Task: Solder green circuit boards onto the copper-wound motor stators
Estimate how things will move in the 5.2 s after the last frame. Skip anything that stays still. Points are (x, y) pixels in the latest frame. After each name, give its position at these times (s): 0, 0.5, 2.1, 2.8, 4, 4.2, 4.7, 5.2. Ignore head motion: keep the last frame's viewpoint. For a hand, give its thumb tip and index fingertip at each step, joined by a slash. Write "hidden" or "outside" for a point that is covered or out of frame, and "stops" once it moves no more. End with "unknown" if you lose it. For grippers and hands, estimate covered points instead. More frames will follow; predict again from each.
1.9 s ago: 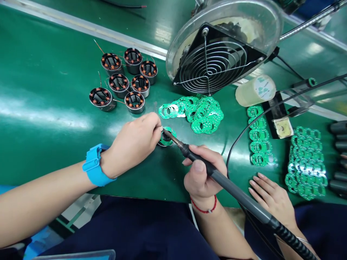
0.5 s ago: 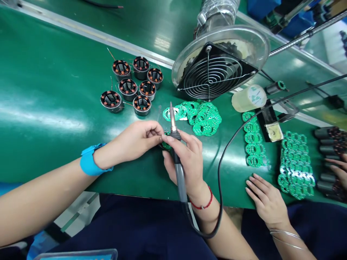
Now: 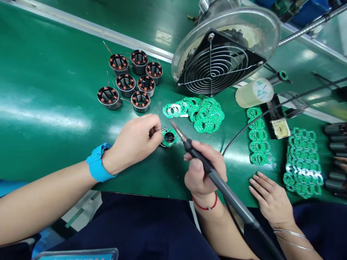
soldering iron: (216, 177) (224, 179) (209, 135) (181, 144) (220, 178) (212, 175) (202, 153) (185, 147)
copper-wound motor stator: (169, 139) (169, 139) outside hidden hidden hidden hidden hidden
green ring circuit board: (169, 136) (170, 136) outside hidden hidden hidden hidden hidden
copper-wound motor stator: (110, 98) (110, 98) (110, 98) (148, 140) (157, 138) (157, 137) (162, 142) (163, 142)
green ring circuit board: hidden hidden (200, 128) (171, 136) (174, 134) (174, 134) (182, 133) (167, 140)
left hand: (156, 131)/(156, 136) (159, 130)/(157, 137) (85, 108)/(90, 89) (153, 147)/(157, 132) (161, 143)/(166, 132) (161, 143)/(166, 132) (168, 151)/(167, 135) (152, 137)/(156, 137)
right hand: (244, 178)/(236, 171) (200, 163)/(190, 145) (210, 147)/(209, 133) (177, 142)/(168, 127) (198, 161)/(192, 156) (193, 160)/(193, 149) (185, 144)/(194, 126) (190, 154)/(184, 134)

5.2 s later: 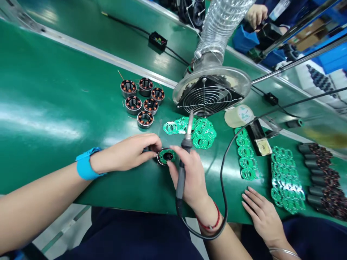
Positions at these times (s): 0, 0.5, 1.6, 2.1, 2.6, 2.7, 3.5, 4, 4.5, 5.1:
soldering iron: (183, 162) (185, 171) (195, 173) (180, 163) (180, 174) (182, 179) (194, 177) (178, 163) (188, 179) (215, 195)
left hand: (154, 152)/(157, 153) (166, 150)/(163, 153) (157, 148)/(156, 151) (156, 160)/(152, 163) (160, 150)/(159, 155) (158, 150)/(157, 156) (154, 150)/(154, 154) (159, 151)/(159, 156) (162, 149)/(159, 155) (158, 148)/(157, 155)
right hand: (187, 169)/(183, 150) (171, 160)/(168, 145) (179, 166)/(182, 148) (167, 161)/(168, 142) (165, 164)/(166, 150) (169, 164)/(167, 152) (178, 168)/(179, 150) (160, 163)/(168, 141) (173, 164)/(173, 150) (198, 183)/(191, 164)

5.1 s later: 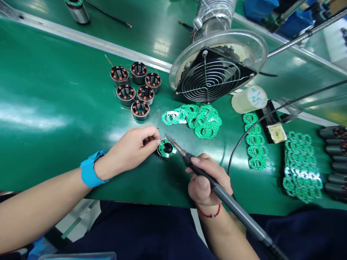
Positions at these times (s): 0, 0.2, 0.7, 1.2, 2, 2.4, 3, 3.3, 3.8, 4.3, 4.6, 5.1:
soldering iron: (218, 190) (190, 170) (215, 197) (209, 187) (181, 160) (205, 165) (210, 138) (193, 148) (184, 146) (185, 160) (212, 180) (217, 184)
copper-wound motor stator: (166, 149) (166, 149) (165, 149) (166, 148) (165, 149) (165, 150) outside outside hidden hidden hidden hidden
green ring circuit board: (167, 147) (167, 147) (166, 147) (167, 146) (166, 147) (167, 149) outside hidden hidden hidden hidden hidden
copper-wound motor stator: (140, 110) (140, 110) (140, 110) (140, 110) (140, 110) (140, 110) (140, 110) (144, 120) (146, 150) (152, 151) (152, 153) (151, 149)
green ring circuit board: hidden hidden hidden hidden hidden hidden (196, 129) (180, 137) (172, 141) (167, 143) stops
left hand: (156, 140)/(155, 148) (157, 139)/(155, 147) (156, 140)/(155, 147) (157, 139)/(154, 148) (156, 140)/(155, 148) (163, 153)/(169, 149) (110, 122)/(118, 105) (146, 131)/(146, 127) (142, 160)/(155, 131) (152, 156)/(156, 147) (152, 158)/(163, 146) (155, 153)/(160, 140)
right hand: (198, 176)/(191, 156) (174, 156)/(173, 140) (196, 185)/(181, 171) (192, 176)/(185, 161) (166, 156)/(167, 138) (189, 152)/(192, 134) (197, 138)/(203, 124) (182, 145)/(184, 131) (168, 146)/(172, 130) (177, 151)/(171, 142) (190, 162)/(188, 152) (194, 168)/(190, 165)

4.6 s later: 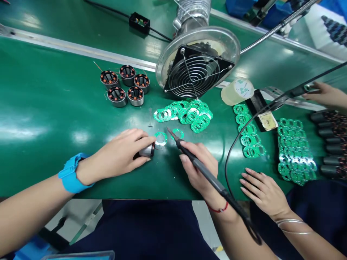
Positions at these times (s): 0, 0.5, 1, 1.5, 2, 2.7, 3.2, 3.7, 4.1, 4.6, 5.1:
soldering iron: (203, 168) (208, 172) (207, 174) (196, 172) (182, 157) (175, 147) (170, 152) (169, 152) (169, 147) (167, 149) (211, 158)
copper-wound motor stator: (146, 149) (145, 146) (146, 145) (146, 146) (146, 146) (150, 143) (149, 145) (151, 145) (150, 137) (152, 136) (154, 137)
left hand: (147, 154)/(156, 142) (149, 150)/(153, 137) (150, 150)/(154, 136) (150, 149)/(154, 138) (151, 150)/(154, 138) (149, 149)/(154, 136) (151, 136)/(151, 136) (152, 129)/(147, 130) (151, 134)/(149, 135) (152, 130)/(150, 133) (149, 129)/(147, 134)
right hand: (182, 154)/(179, 144) (186, 160)/(183, 157) (185, 165)/(183, 155) (189, 165)/(189, 147) (172, 148)/(165, 138) (162, 140)/(157, 123) (157, 154)/(155, 136) (157, 148)/(152, 133) (157, 144)/(150, 123) (158, 142)/(149, 128) (178, 150)/(177, 134)

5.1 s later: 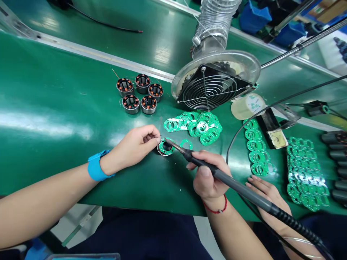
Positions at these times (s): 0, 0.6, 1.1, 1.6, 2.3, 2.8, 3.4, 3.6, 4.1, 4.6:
soldering iron: (221, 176) (201, 168) (186, 151) (184, 155) (183, 170) (221, 175) (200, 165) (176, 157) (179, 155) (198, 174)
left hand: (159, 139)/(157, 143) (158, 139)/(156, 143) (160, 148)/(157, 151) (159, 144)/(162, 138) (161, 141)/(158, 144) (156, 142)/(156, 145) (158, 142)/(155, 143) (158, 140)/(155, 142) (161, 143)/(161, 147) (158, 144)/(158, 147)
right hand: (186, 162)/(187, 145) (180, 156)/(178, 138) (169, 152)/(174, 132) (167, 155)/(170, 135) (172, 153)/(166, 145) (203, 167)/(190, 156) (181, 154)/(184, 132) (167, 155)/(161, 135) (161, 156)/(167, 134) (179, 160)/(176, 147)

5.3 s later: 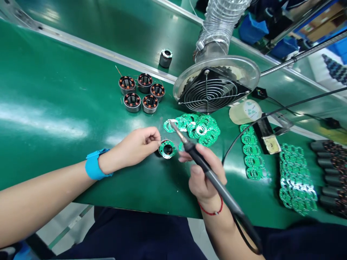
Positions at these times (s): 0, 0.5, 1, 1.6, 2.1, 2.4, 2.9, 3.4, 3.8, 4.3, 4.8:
soldering iron: (210, 176) (205, 172) (265, 154) (238, 175) (192, 145) (195, 147) (233, 186) (230, 182) (229, 182) (225, 196) (206, 198)
copper-wound motor stator: (166, 150) (167, 151) (101, 123) outside outside outside hidden hidden hidden hidden hidden
green ring circuit board: (168, 149) (170, 152) (97, 121) outside outside hidden hidden hidden hidden hidden hidden
copper-wound motor stator: (127, 85) (127, 85) (127, 85) (122, 88) (103, 134) (155, 140) (163, 140) stops
left hand: (159, 142)/(157, 146) (165, 157)/(178, 145) unknown
right hand: (191, 164)/(190, 146) (192, 158)/(188, 147) (275, 133)/(259, 126) (226, 160)/(220, 149) (181, 149)/(184, 136) (186, 146)/(187, 133) (210, 167)/(206, 164) (208, 165)/(204, 163) (208, 166)/(203, 163) (207, 174)/(204, 171) (196, 176)/(193, 176)

